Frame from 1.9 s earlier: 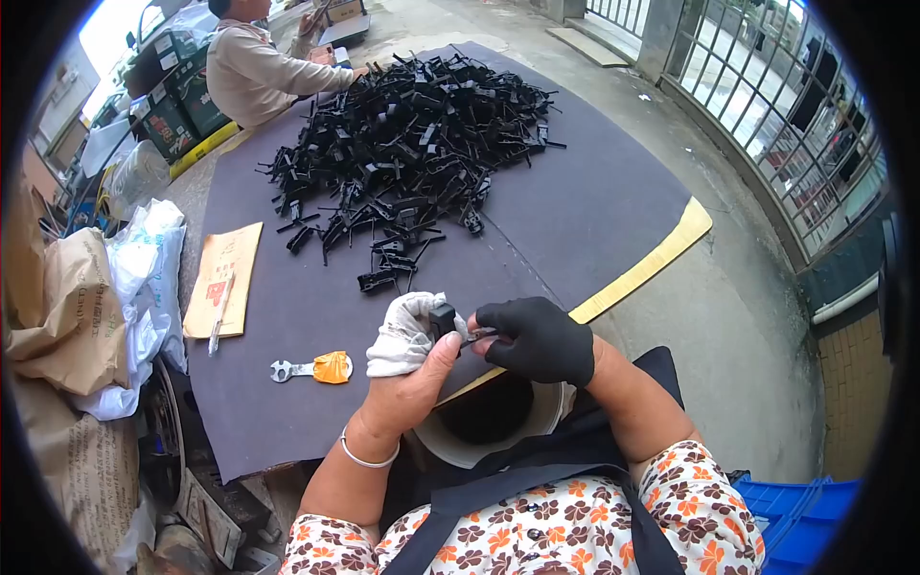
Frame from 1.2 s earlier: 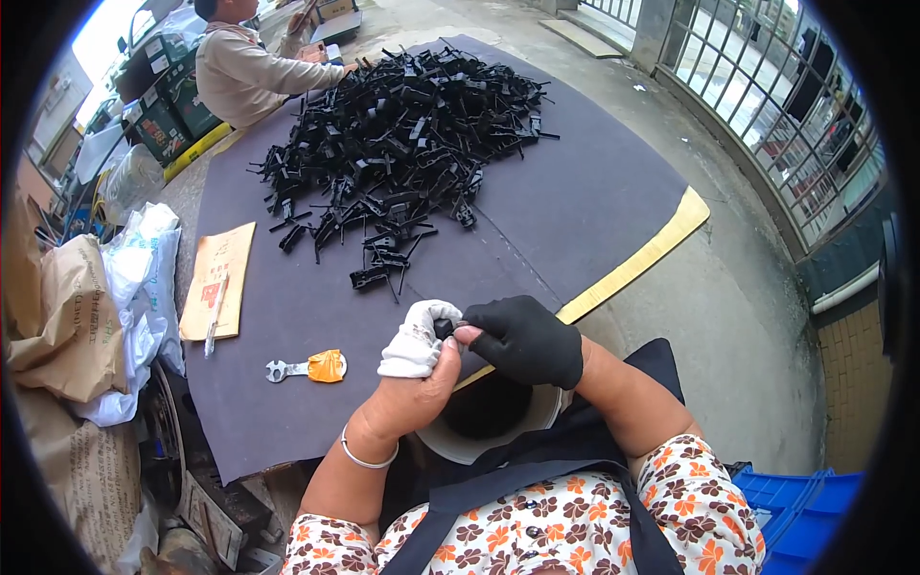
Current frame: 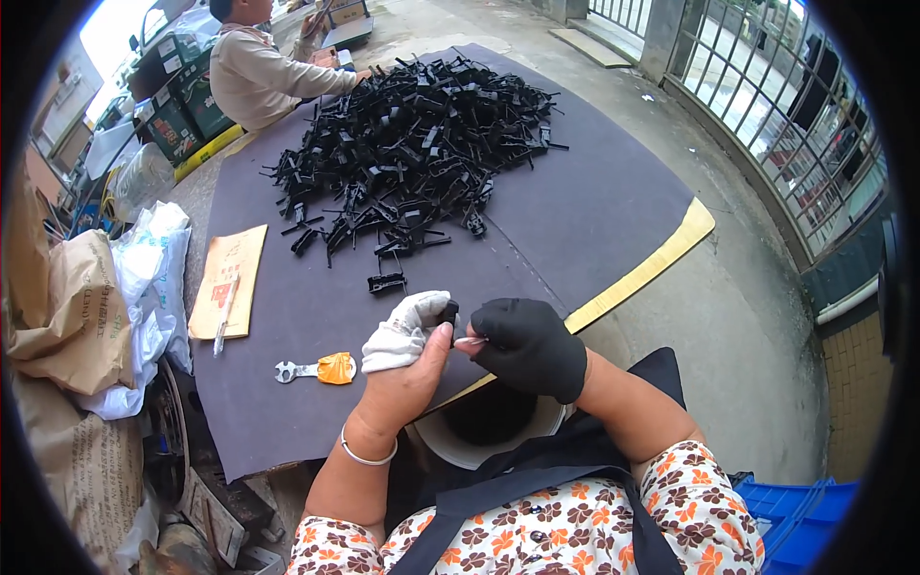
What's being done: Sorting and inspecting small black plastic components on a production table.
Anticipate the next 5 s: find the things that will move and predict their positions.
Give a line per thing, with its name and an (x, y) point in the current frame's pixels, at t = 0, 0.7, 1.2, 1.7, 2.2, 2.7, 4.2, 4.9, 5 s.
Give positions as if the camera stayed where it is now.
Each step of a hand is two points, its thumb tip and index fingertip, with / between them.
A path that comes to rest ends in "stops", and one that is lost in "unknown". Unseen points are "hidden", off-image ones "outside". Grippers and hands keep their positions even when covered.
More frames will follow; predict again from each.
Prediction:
small metal trimming blade: (470, 341) (462, 312) (482, 332) (480, 330) hidden hidden (457, 322) (485, 339) (490, 339)
black plastic part: (447, 315) (450, 324) (443, 317) (450, 329) (458, 340) (471, 359) hidden hidden hidden
black plastic part: (387, 283) (387, 283) (387, 283) (387, 283) (387, 283) (387, 283) (445, 333) (433, 314) (430, 314)
left hand: (448, 328)/(437, 295) (455, 339)/(448, 310) (457, 335)/(444, 308) (460, 345)/(467, 314) (466, 358)/(468, 336) (479, 375)/(479, 339) (451, 347)/(448, 318) (449, 333)/(436, 299) (440, 325)/(433, 288)
right hand: (461, 351)/(471, 342) (463, 322)/(456, 322) (481, 338)/(476, 325) (475, 338)/(477, 329) (474, 342)/(470, 343) (484, 357)/(488, 358) (461, 334)/(461, 335) (480, 349)/(478, 341) (487, 343)/(482, 330)

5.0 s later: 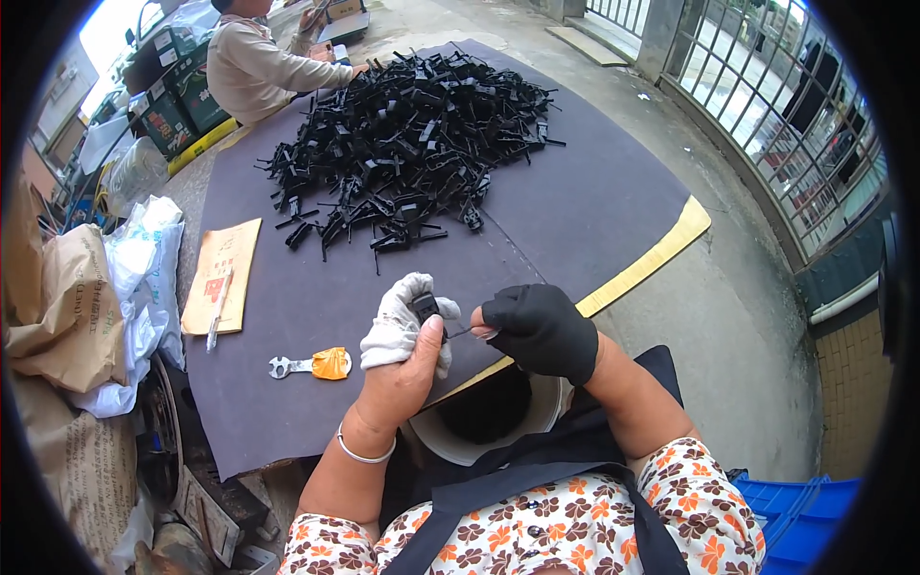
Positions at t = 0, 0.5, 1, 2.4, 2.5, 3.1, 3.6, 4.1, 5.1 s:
small metal trimming blade: (486, 333) (486, 329) hidden (475, 340) (479, 347) (466, 314) (489, 335) (473, 326) hidden
black plastic part: (425, 308) (451, 334) (446, 332) hidden hidden hidden hidden hidden hidden
black plastic part: (390, 243) (390, 243) (390, 243) (441, 308) (452, 317) (450, 330) (432, 311) (448, 326) hidden
left hand: (434, 319)/(427, 281) (460, 356)/(477, 325) (450, 346)/(457, 320) (438, 316)/(435, 293) (447, 326)/(447, 304) (455, 333)/(457, 312) (440, 320)/(437, 290) (458, 342)/(464, 317) (476, 366)/(481, 341)
right hand: (482, 337)/(477, 324) (466, 337)/(477, 319) (459, 339)/(454, 334) (458, 353)/(471, 338) (455, 347)/(475, 335) (466, 326)/(466, 328) (485, 337)/(479, 319) (472, 337)/(475, 333) (440, 160)/(468, 171)

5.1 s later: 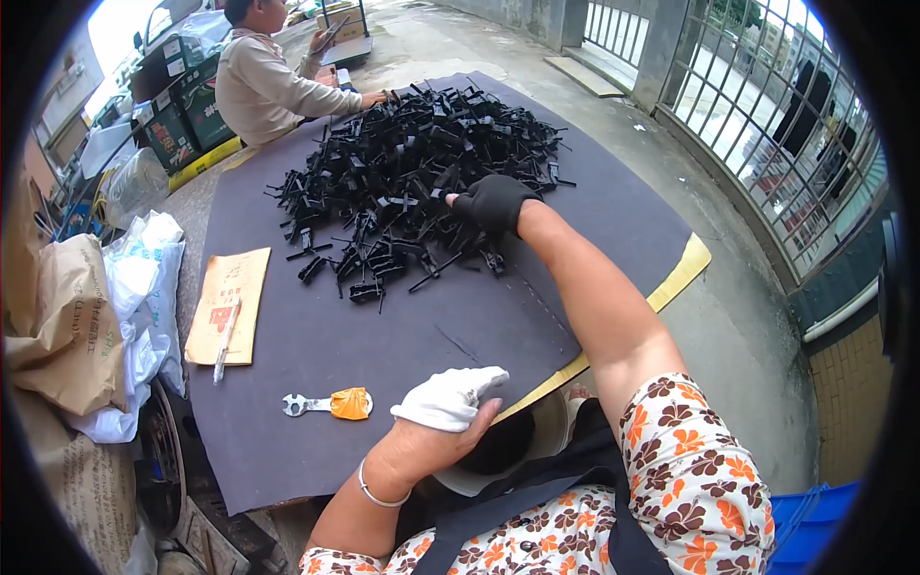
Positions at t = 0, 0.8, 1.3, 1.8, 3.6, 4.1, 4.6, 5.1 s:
small metal trimming blade: hidden (543, 311) (519, 339) (489, 372) (489, 366) (492, 356) (495, 349) (518, 360)
black plastic part: hidden (497, 320) (491, 297) (451, 349) (459, 363) (465, 375) hidden hidden
black plastic part: hidden (520, 357) (520, 357) (520, 357) (520, 357) (520, 357) (520, 357) (477, 404)
left hand: (495, 402)/(499, 378) (459, 357)/(465, 347) (456, 358)/(453, 330) (439, 346)/(424, 326) (466, 376)/(471, 349) (473, 390)/(477, 369) (459, 394)/(473, 381) (498, 413)/(499, 391)
right hand: (453, 197)/(479, 208) (533, 320)/(531, 295) (498, 312)/(501, 285) (471, 377)/(467, 351) (485, 381)/(486, 370) (482, 380)/(477, 374) (505, 351)/(511, 343) (516, 382)/(519, 377)

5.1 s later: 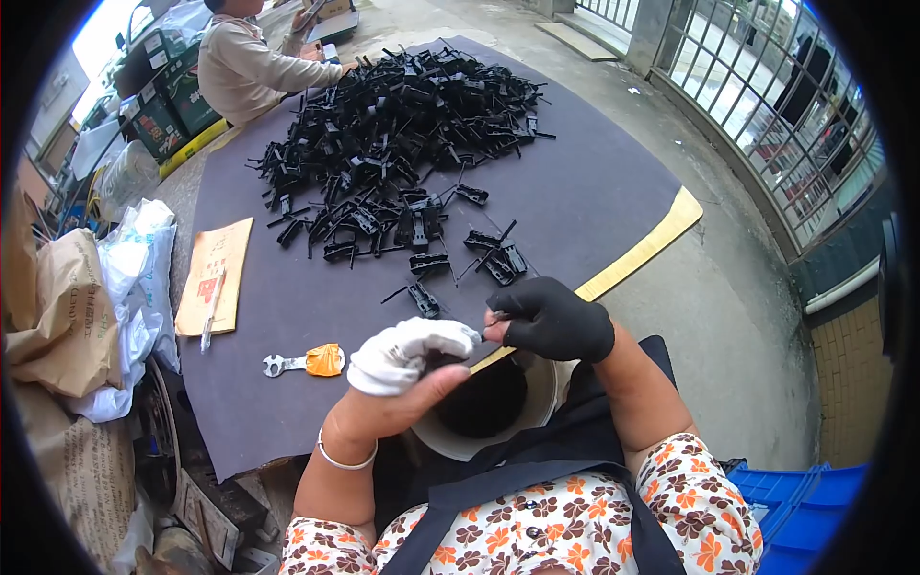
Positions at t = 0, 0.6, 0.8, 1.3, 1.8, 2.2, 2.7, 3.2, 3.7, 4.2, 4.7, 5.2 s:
small metal trimming blade: (494, 316) (483, 316) (480, 316) (470, 316) (480, 322) (487, 327) (480, 319) (485, 315) (490, 311) (495, 307) (493, 312) (491, 317)
black plastic part: (443, 359) (469, 383) (431, 307) (450, 322) (435, 313) (422, 306) (446, 322) (446, 339) hidden hidden hidden hidden
black plastic part: (499, 269) (499, 269) (499, 269) (499, 269) (499, 269) (499, 269) (499, 269) (499, 269) (496, 275) (475, 320) (460, 313) (455, 324)
left hand: (468, 371)/(469, 347) (469, 400)/(482, 353) (445, 325)/(437, 278) (458, 340)/(464, 300) (453, 335)/(466, 297) (438, 320)/(435, 278) (456, 335)/(465, 305) (457, 352)/(460, 321) (482, 358)/(485, 334) (473, 337)/(477, 306) (463, 338)/(462, 310) (463, 336)/(458, 305)
right hand: (493, 339)/(497, 334) (471, 348)/(469, 359) (467, 345)/(473, 329) (466, 327)/(458, 318) (458, 324)/(450, 318) (481, 327)/(480, 317) (471, 330)/(477, 324) (460, 339)/(462, 340) (504, 292)/(513, 266) (486, 343)/(483, 307) (472, 319)/(477, 316) (470, 323)/(460, 318)

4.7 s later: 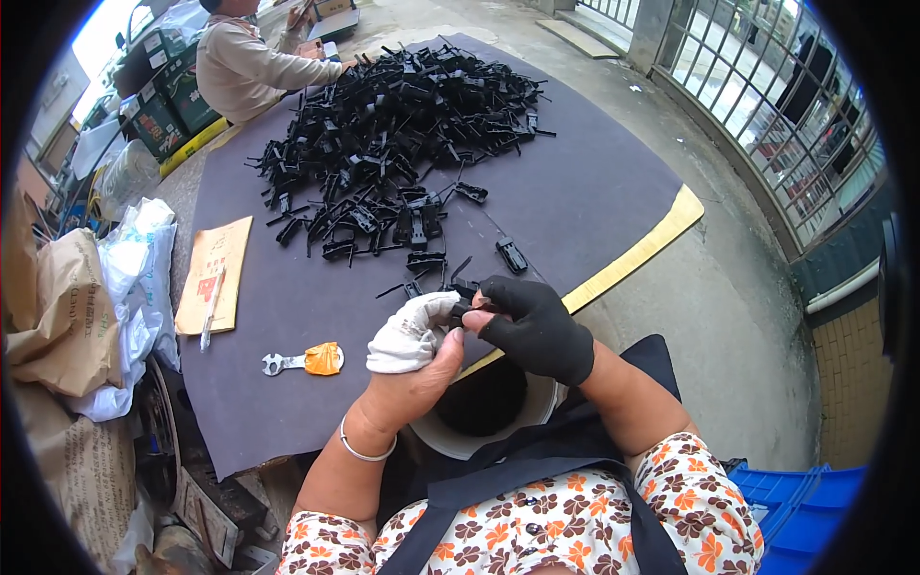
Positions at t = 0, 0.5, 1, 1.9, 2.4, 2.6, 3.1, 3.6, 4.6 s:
small metal trimming blade: (492, 310) (490, 315) (488, 320) (502, 295) (476, 333) (489, 322) (478, 317) stops
black plastic part: (464, 287) (464, 287) (464, 287) (464, 287) (463, 322) (453, 311) (456, 311) (456, 318) (457, 322)
left hand: (462, 337)/(461, 308) (461, 334)/(456, 303) (457, 329)/(462, 290) (464, 372)/(474, 336) (446, 324)/(447, 301) (454, 321)/(456, 298) (457, 335)/(456, 306) (461, 330)/(458, 302) (464, 336)/(469, 314)
right hand: (471, 317)/(476, 315) (469, 321)/(459, 316) (480, 337)/(478, 317) (484, 318)/(483, 303) (484, 335)/(470, 315) (475, 335)/(465, 307) (467, 322)/(471, 318) (468, 321)/(463, 315) (477, 333)/(474, 328)

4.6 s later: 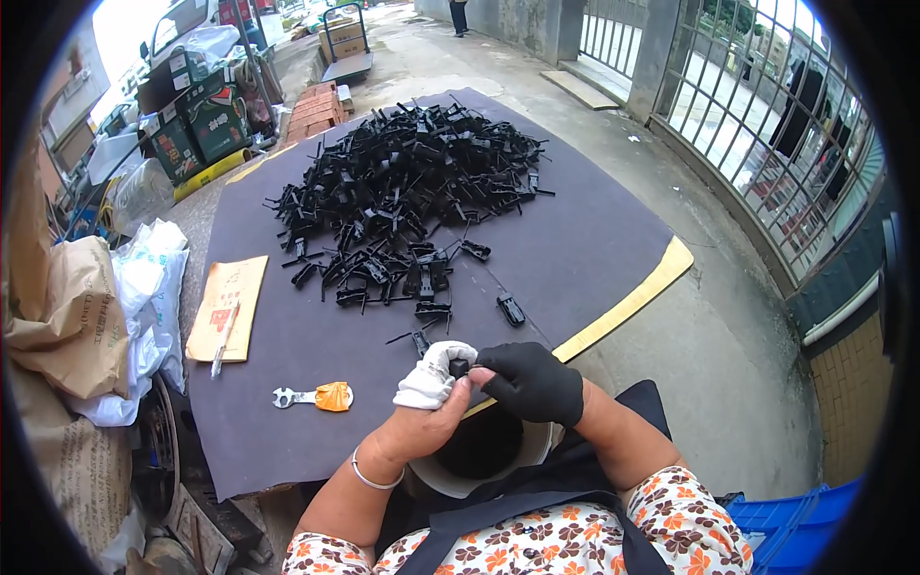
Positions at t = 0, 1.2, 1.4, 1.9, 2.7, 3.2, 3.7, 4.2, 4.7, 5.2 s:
small metal trimming blade: (476, 365) hidden hidden hidden hidden hidden (497, 371) (489, 381) (477, 403) (490, 405)
black plastic part: (510, 309) (503, 302) (500, 306) (495, 330) (496, 331) (503, 321) (480, 375) hidden hidden hidden
black plastic part: (421, 344) (421, 344) (421, 344) (421, 344) (421, 344) (421, 344) (422, 347) (417, 350) (455, 358) (482, 378)
left hand: (464, 382)/(470, 361) (465, 411)/(474, 391) (409, 378)/(411, 372) (414, 371)/(412, 367) (418, 370)/(417, 364) (411, 370)/(410, 367) (391, 355)/(416, 327) (416, 358)/(411, 341) (459, 366)/(445, 344) (477, 387)/(474, 362)
right hand: (476, 379)/(474, 375) (499, 311)/(511, 303) (496, 313)/(509, 305) (492, 335)/(507, 322) (499, 334)/(513, 323) (501, 329)/(515, 317) (482, 380)/(487, 359) (481, 398)/(479, 378) (472, 413)/(479, 401) (477, 411)/(485, 399)

